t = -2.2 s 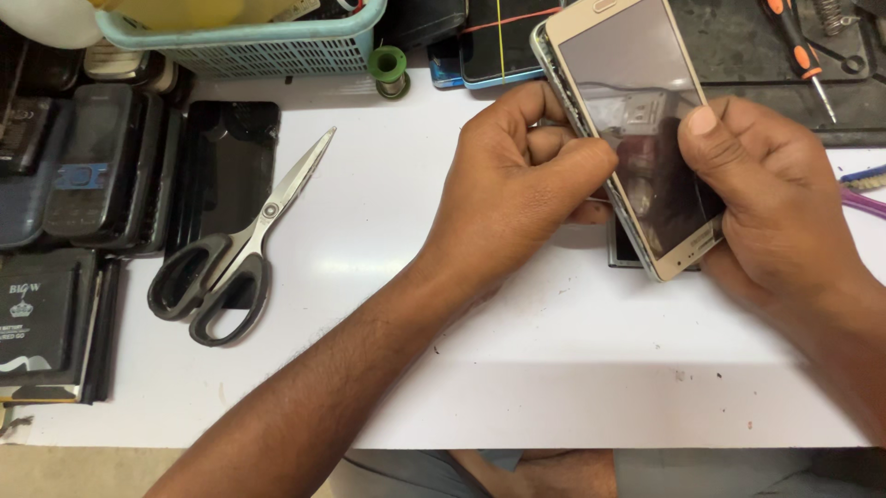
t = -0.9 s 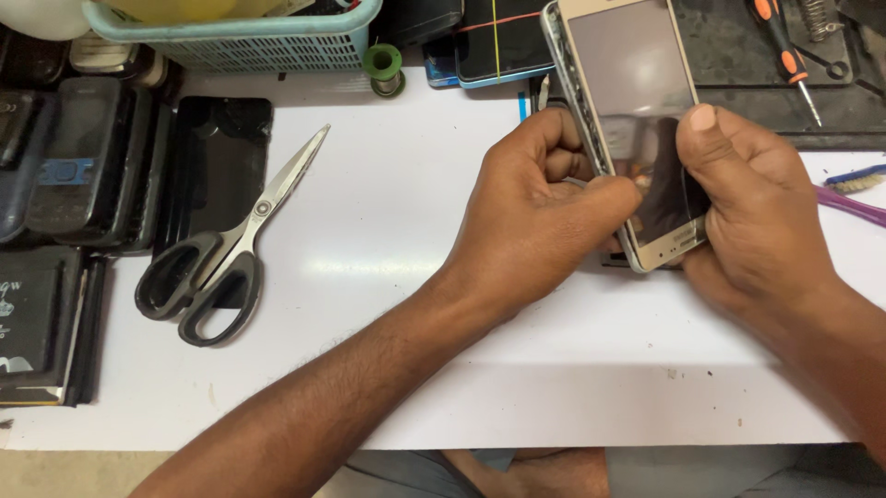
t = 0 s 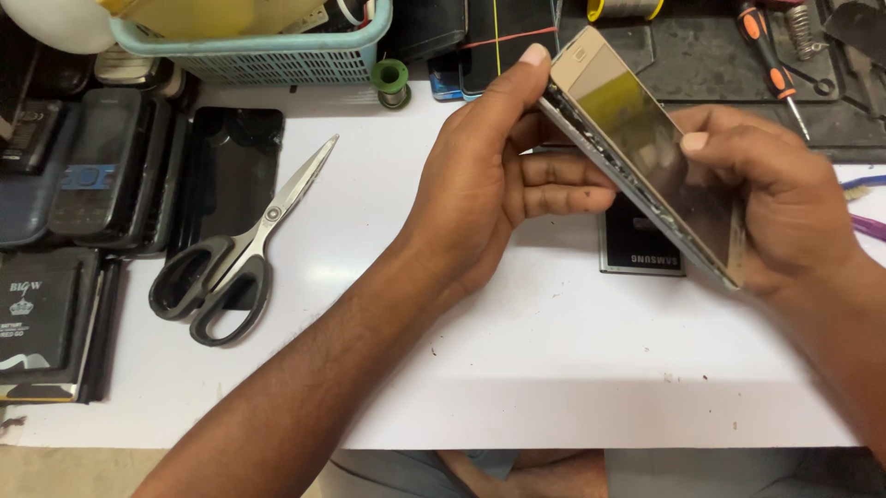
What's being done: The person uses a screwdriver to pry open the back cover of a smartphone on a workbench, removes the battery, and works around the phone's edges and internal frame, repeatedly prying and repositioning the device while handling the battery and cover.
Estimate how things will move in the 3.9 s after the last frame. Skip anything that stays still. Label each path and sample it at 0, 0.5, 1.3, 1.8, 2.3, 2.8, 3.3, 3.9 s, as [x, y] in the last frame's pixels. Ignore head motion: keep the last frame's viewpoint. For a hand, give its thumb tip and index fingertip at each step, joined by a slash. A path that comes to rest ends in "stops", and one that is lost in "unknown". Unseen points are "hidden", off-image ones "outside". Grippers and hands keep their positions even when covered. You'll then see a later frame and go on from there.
gold smartphone: [644, 155] [687, 143] [685, 152] [671, 162] [677, 166] [693, 177] [711, 194] [691, 191]
left hand: [524, 63]/[596, 102] [577, 136]/[567, 45] [594, 180]/[607, 97] [583, 183]/[589, 120] [587, 166]/[596, 134] [601, 186]/[604, 157] [617, 243]/[643, 197] [639, 232]/[649, 194]
right hand: [705, 131]/[658, 136] [765, 73]/[721, 89] [785, 50]/[751, 117] [772, 59]/[740, 105] [757, 63]/[732, 106] [758, 59]/[731, 90] [754, 70]/[721, 87] [758, 70]/[702, 79]

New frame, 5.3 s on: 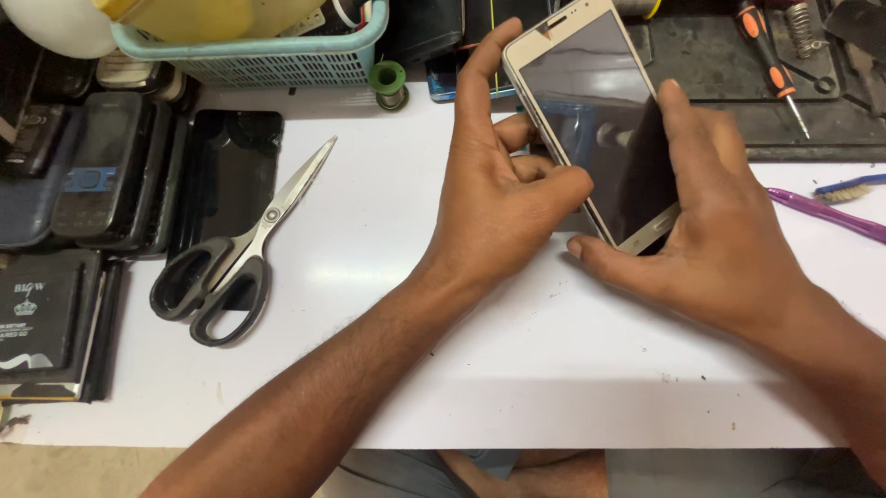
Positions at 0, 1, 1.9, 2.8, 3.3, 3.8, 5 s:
gold smartphone: [599, 125] [604, 125] [605, 128] [590, 152] [612, 128] [606, 137] [584, 162]
left hand: [568, 177]/[499, 22] [593, 194]/[574, 91] [596, 207]/[581, 109] [527, 121]/[509, 57] [585, 151]/[560, 65] [594, 178]/[571, 71] [514, 41]/[553, 106]
right hand: [582, 263]/[676, 87] [593, 249]/[657, 105] [602, 249]/[651, 104] [604, 253]/[631, 124] [621, 221]/[650, 106] [623, 223]/[637, 114] [644, 223]/[633, 100]

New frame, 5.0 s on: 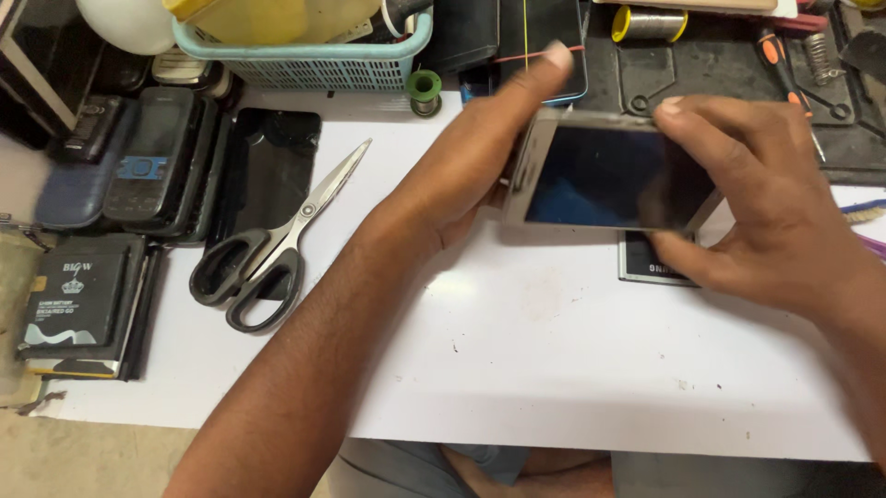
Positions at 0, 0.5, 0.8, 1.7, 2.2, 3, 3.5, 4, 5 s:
gold smartphone: [612, 173] [645, 174] [660, 124] [804, 108] [764, 113] [762, 124] [772, 119] [779, 130] [823, 121]
left hand: [555, 56]/[583, 119] [614, 159]/[614, 178] [647, 165]/[644, 169] [699, 219]/[704, 184] [656, 231]/[666, 191] [676, 233]/[692, 173] [719, 198]/[711, 195] [716, 213]/[698, 207] [701, 229]/[694, 199]
right hand: [666, 234]/[664, 116] [696, 189]/[740, 64] [705, 165]/[706, 98] [797, 131]/[829, 64] [722, 164]/[825, 90] [735, 163]/[767, 88] [745, 167]/[740, 100] [751, 173]/[715, 121] [834, 121]/[748, 124]

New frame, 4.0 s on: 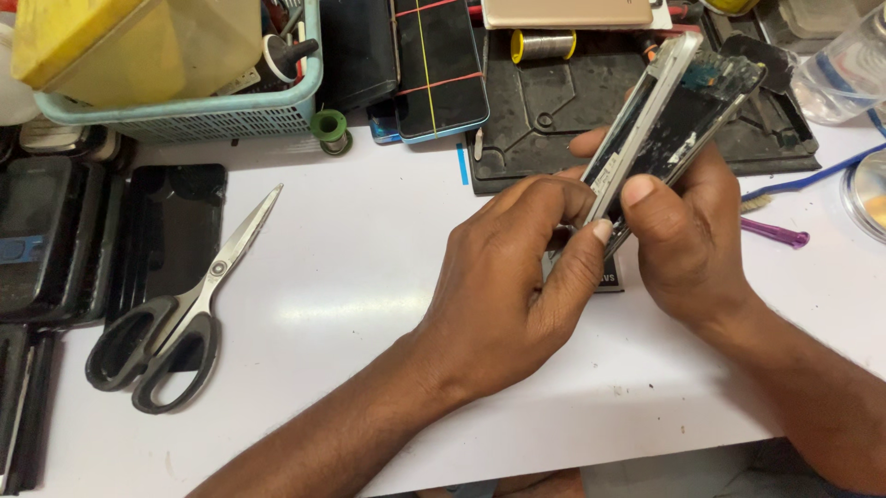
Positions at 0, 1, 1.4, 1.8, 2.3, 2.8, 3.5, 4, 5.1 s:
gold smartphone: [651, 145] [688, 133] [701, 135] [703, 138] [741, 161] [731, 160] [695, 129] [703, 125] [515, 92]
small white connector cover: hidden hidden hidden hidden hidden [665, 274] [639, 249] [636, 250] [517, 217]
left hand: [605, 231]/[593, 224] [600, 245]/[590, 216] [624, 252]/[593, 212] [637, 244]/[603, 220] [659, 287]/[601, 211] [651, 341]/[578, 195] [618, 293]/[533, 137] [620, 292]/[534, 134] [468, 165]/[466, 129]
right hand: [634, 188]/[604, 137] [699, 131]/[633, 137] [696, 131]/[643, 136] [706, 150]/[667, 107] [736, 202]/[759, 88] [824, 200]/[750, 62] [758, 174]/[709, 113] [759, 178]/[727, 99] [632, 142]/[607, 155]

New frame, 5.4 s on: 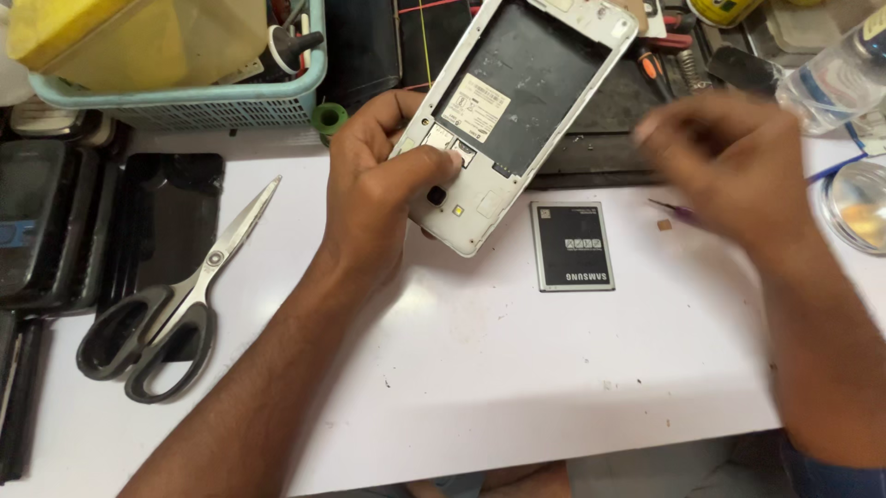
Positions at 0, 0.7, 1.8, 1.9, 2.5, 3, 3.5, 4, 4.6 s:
gold smartphone: [509, 111] [557, 234] [538, 235] stops
orange and black screwdriver: [656, 77] [713, 80] [621, 238] [613, 243] [592, 262] [558, 202] [595, 215] [559, 331] [546, 338]
small white connector cover: [489, 206] [517, 293] [513, 290] [510, 293] [511, 294] hidden hidden hidden hidden
left hand: [449, 153]/[454, 119] [506, 254]/[517, 220] [487, 263]/[514, 199] [488, 263]/[515, 198] [481, 265]/[519, 197] [500, 263]/[525, 196] [488, 261]/[520, 195] [496, 257]/[519, 193] [491, 254]/[519, 194]
right hand: [654, 130]/[652, 132] [714, 92]/[719, 106] [552, 280]/[546, 272] [544, 288]/[542, 278] [535, 293]/[539, 280] [534, 273]/[531, 275] [569, 245]/[556, 242] [533, 307]/[525, 275] [524, 311]/[526, 289]

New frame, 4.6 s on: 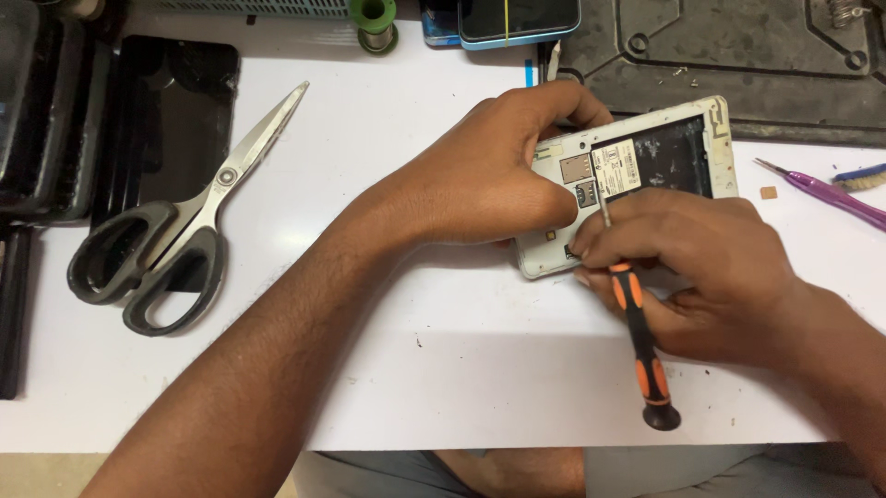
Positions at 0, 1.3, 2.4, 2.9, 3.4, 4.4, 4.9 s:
gold smartphone: [623, 184] [585, 77] [617, 36] [633, 19] [684, 72] [739, 132] [716, 126]
orange and black screwdriver: [637, 321] [778, 227] [654, 219] [595, 201] hidden hidden hidden
tiny metal bracket: [572, 252] [600, 266] [600, 266] [600, 266] [600, 266] hidden hidden
left hand: [557, 206]/[601, 134] [508, 108]/[540, 34] [509, 104]/outside [502, 83]/[565, 11] [535, 124]/[591, 45] [587, 203]/[657, 74] [613, 205]/[694, 49]
right hand: [586, 279]/[597, 253] [666, 215]/[654, 204] [655, 188]/[640, 142] [617, 210]/[625, 155] [727, 165]/[711, 103] [826, 198]/outside [763, 201]/[705, 37]

